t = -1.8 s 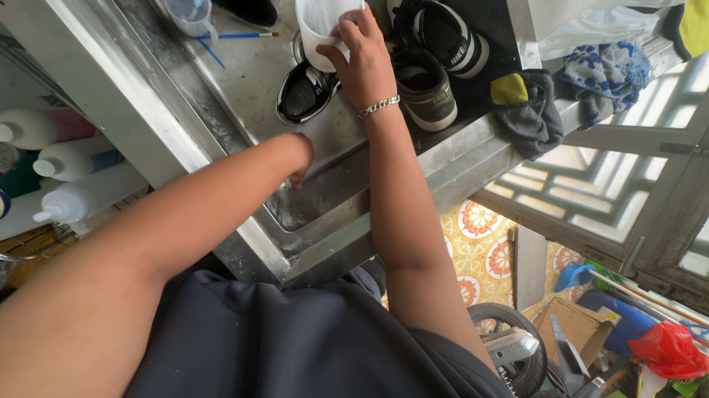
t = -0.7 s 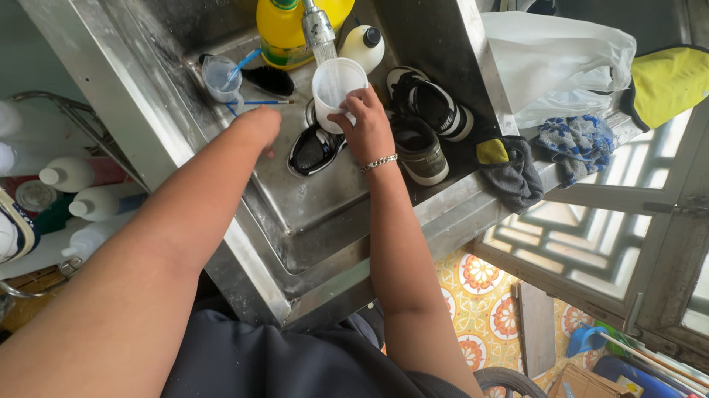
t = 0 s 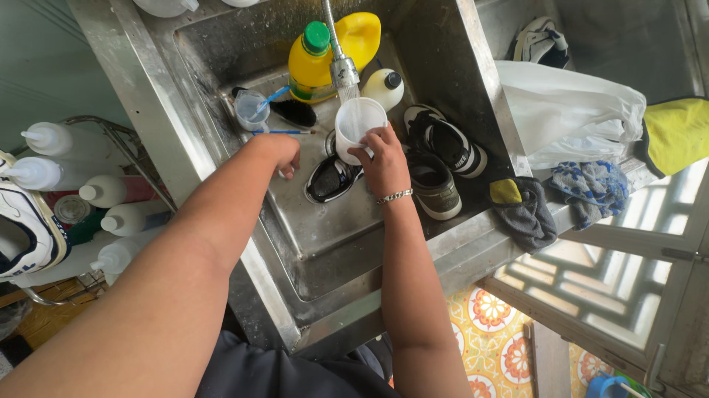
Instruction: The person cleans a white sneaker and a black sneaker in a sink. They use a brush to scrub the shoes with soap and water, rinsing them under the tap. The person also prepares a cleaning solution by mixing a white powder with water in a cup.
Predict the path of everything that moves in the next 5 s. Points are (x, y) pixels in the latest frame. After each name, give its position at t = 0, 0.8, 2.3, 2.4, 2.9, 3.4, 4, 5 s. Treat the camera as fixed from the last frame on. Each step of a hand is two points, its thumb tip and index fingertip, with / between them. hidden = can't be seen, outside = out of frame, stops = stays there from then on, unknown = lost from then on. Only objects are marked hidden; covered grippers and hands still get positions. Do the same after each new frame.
translucent plastic cup: (359, 127) (353, 123) (357, 126) (357, 126) (373, 144) (370, 197) (364, 204) (353, 203)
white plastic bag: (567, 111) (567, 111) (567, 111) (567, 111) (567, 111) (567, 111) (567, 111) (526, 67)
small white bottle: hidden (282, 197) hidden hidden (107, 154) stops
left hand: (283, 178)/(296, 169) (262, 197)/(282, 182) (108, 164)/(103, 155) (105, 171)/(100, 160) (183, 150)/(202, 142) (317, 146)/(322, 130) (269, 251)/(279, 239) unknown
right hand: (350, 151)/(363, 143) (345, 147)/(357, 139) (347, 149)/(360, 142) (346, 148)/(360, 141) (364, 169)/(379, 165) (360, 219)/(372, 216) (369, 207)/(377, 198) (574, 55)/(587, 52)

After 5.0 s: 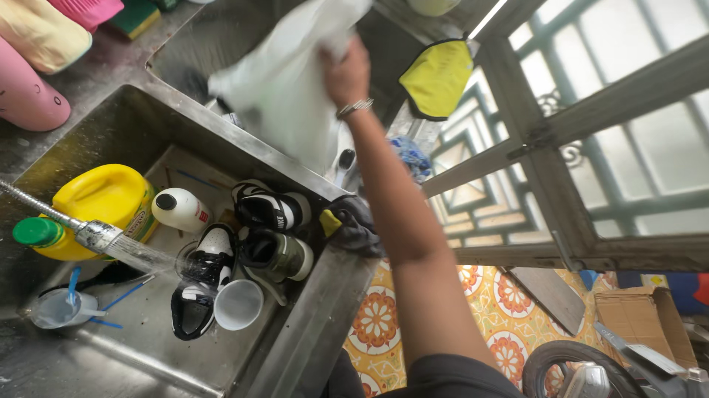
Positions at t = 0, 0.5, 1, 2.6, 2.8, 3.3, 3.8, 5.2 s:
white plastic bag: (290, 88) (367, 18) (323, 49) (348, 103) stops
right hand: (321, 50)/(330, 40) outside (336, 74)/(343, 51) (299, 260)/(285, 254) (325, 256)/(318, 255) (348, 383)/(349, 379) outside outside

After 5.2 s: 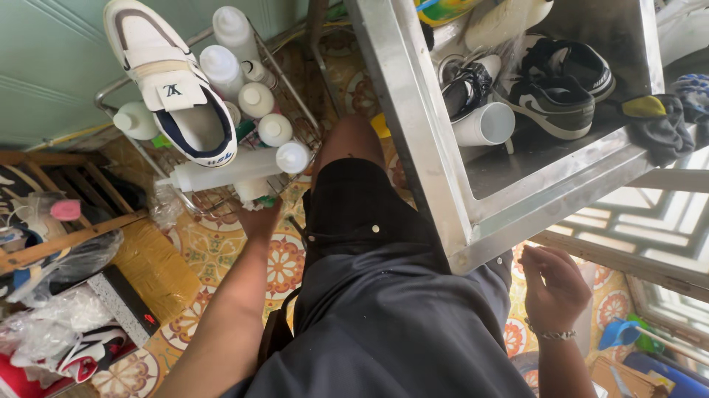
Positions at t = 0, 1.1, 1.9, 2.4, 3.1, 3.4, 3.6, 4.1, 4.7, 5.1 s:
clear plastic powder jar: hidden (562, 340) outside outside outside outside outside outside (706, 239) (659, 195)
green jar lid: (264, 201) (548, 373) (565, 234) (574, 229) (587, 216) (598, 212) (625, 204) (558, 125) (557, 130) outside
left hand: (284, 193)/(236, 187) outside/(599, 339) (564, 196)/(597, 203) (585, 195)/(616, 200) (599, 180)/(630, 187) (610, 173)/(636, 180) (625, 165)/(650, 170) (563, 100)/(577, 93) (572, 102)/(573, 99) outside
right hand: (527, 258)/(530, 251) (510, 375)/(594, 307) (646, 264)/(670, 272) (656, 264)/(703, 283) (653, 256)/(690, 267) (684, 229)/(704, 245) outside (658, 233)/outside (646, 253)/outside (618, 233)/outside

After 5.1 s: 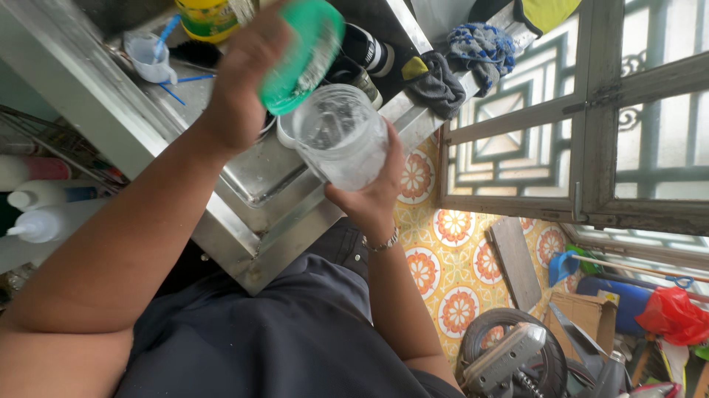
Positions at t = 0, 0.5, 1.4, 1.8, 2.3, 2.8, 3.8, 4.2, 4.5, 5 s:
clear plastic powder jar: (341, 137) (332, 160) (260, 253) outside outside outside (25, 299) (4, 328) (88, 331) (69, 288)
green jar lid: (301, 55) (310, 127) (240, 228) outside outside outside outside outside (28, 359) (74, 303)
left hand: (282, 44)/(316, 21) (320, 175)/(347, 111) (259, 269)/(283, 206) (11, 331)/outside outside outside (54, 321)/outside (13, 348)/outside (45, 332)/(28, 366) (49, 288)/(54, 311)
right hand: (332, 183)/(388, 122) (294, 197)/(350, 126) (242, 273)/(284, 183) (134, 333)/(139, 234) outside outside (256, 199)/(254, 195) (274, 195)/(272, 190) (283, 196)/(280, 191) (261, 203)/(260, 199)

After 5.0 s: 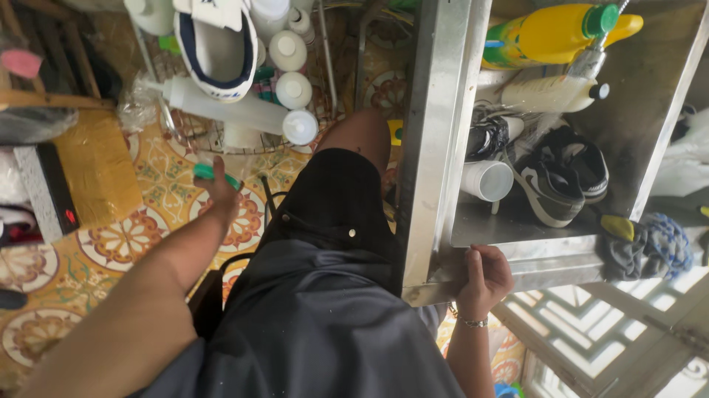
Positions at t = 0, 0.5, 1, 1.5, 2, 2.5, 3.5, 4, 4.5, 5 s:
translucent plastic cup: (487, 180) (487, 180) (487, 180) (482, 166) (483, 180) (474, 180) stops
black and white sneaker: (491, 135) (491, 135) (491, 135) (491, 135) (466, 124) (506, 139) (545, 142) (572, 136) (558, 123) (556, 109)
olive green sneaker: (547, 188) (547, 188) (547, 188) (547, 188) (547, 188) (547, 188) (547, 188) (547, 188) (547, 188) (567, 177)
left hand: (214, 154)/(192, 167) (208, 157)/(216, 165) (244, 191)/(240, 167) (476, 169)/(494, 160) (441, 152)/(438, 146) (531, 120)/(510, 127) (584, 44)/(582, 31) (552, 59)/(565, 8) (518, 151)/(571, 71) (528, 176)/(526, 97)
right hand: (474, 250)/(475, 246) (469, 244)/(471, 240) (496, 208)/(502, 201) (469, 184)/(482, 174) (520, 163)/(531, 155) (541, 144)/(526, 147) (556, 140)/(581, 156) (581, 137)/(608, 159) (587, 133)/(569, 131) (551, 193)/(558, 190)

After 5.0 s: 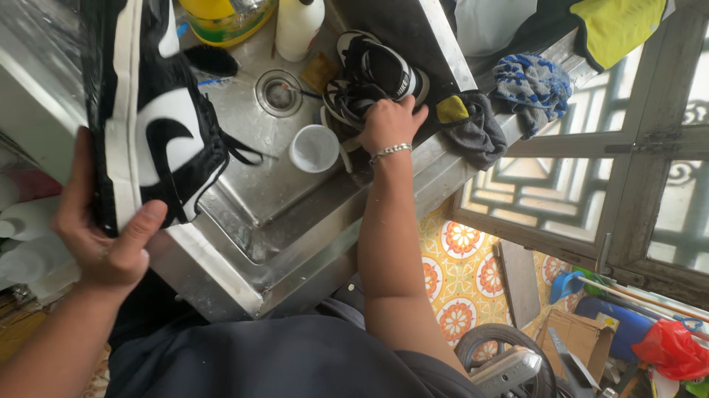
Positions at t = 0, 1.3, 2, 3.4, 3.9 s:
black and white sneaker: (150, 111) (160, 154) (215, 171) (223, 165) (223, 167)
olive green sneaker: (354, 108) (60, 156) stops
black and white sneaker: (382, 66) (330, 80) (336, 133) stops
left hand: (161, 201)/(96, 127) (185, 234)/(95, 191) (216, 236)/(142, 194) (224, 224)/(153, 180) (224, 224)/(153, 181)
right hand: (367, 127)/(372, 120) (330, 98)/(342, 90) (317, 151)/(316, 148) (234, 170)/(222, 157) (226, 176)/(211, 162)

